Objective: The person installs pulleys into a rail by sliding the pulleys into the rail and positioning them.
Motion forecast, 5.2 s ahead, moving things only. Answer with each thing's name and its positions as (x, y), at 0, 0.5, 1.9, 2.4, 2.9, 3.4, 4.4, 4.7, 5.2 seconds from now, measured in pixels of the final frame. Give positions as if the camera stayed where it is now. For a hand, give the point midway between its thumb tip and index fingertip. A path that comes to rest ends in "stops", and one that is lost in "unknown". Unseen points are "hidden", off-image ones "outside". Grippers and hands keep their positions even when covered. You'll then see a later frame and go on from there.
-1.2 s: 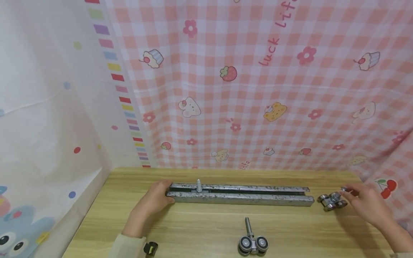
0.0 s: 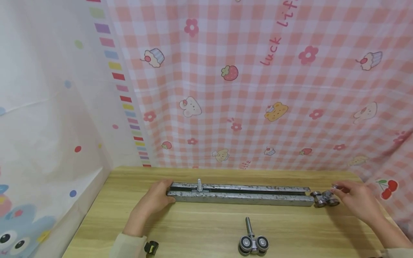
silver four-wheel pulley: (325, 199) (322, 198) (318, 196) (314, 195) (309, 193) (304, 193) (295, 192) (292, 192) (288, 191)
right hand: (325, 184) (321, 183) (315, 183) (310, 183) (305, 183) (300, 183) (290, 183) (288, 183) (283, 183)

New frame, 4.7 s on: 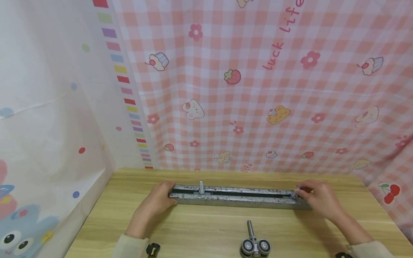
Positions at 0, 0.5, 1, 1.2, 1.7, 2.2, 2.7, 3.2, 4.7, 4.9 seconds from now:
silver four-wheel pulley: (294, 195) (290, 194) (286, 194) (284, 194) (278, 193) (274, 193) (268, 193) (264, 193) (253, 192) (252, 192)
right hand: (290, 186) (285, 186) (282, 186) (280, 185) (274, 186) (270, 185) (264, 185) (260, 185) (249, 184) (247, 184)

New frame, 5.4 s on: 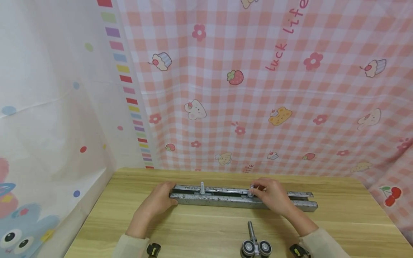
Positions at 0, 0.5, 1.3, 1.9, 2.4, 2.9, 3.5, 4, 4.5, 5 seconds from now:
right hand: (246, 185) (244, 185) (250, 190) (250, 217) (247, 223) (246, 224) (253, 228) (261, 231) (256, 236) (250, 238)

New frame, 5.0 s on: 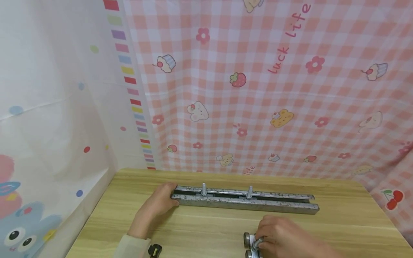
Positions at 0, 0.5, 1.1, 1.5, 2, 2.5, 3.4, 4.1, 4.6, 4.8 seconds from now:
silver four-wheel pulley: (254, 246) (256, 244) (262, 243) (268, 241) (275, 236) (283, 233) (295, 229) (305, 226) (310, 225) (311, 226)
right hand: (252, 240) (255, 238) (263, 233) (268, 230) (276, 226) (284, 223) (295, 218) (305, 215) (309, 214) (312, 213)

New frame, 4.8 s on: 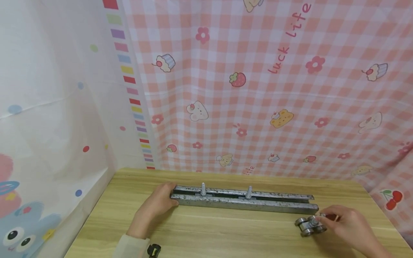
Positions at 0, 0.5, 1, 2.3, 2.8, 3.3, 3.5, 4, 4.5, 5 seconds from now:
silver four-wheel pulley: (310, 226) (317, 225) (324, 222) (334, 211) (328, 207) (326, 207) (325, 207) (324, 206) (319, 205) (314, 202)
right hand: (311, 213) (317, 212) (326, 207) (334, 193) (327, 192) (325, 191) (323, 192) (320, 191) (316, 190) (309, 189)

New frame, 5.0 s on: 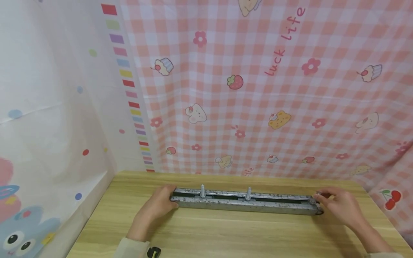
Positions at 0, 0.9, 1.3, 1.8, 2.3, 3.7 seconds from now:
silver four-wheel pulley: (313, 203) (306, 201) (301, 200) (296, 200) (292, 199) (287, 199)
right hand: (308, 190) (301, 190) (296, 190) (291, 190) (287, 190) (282, 191)

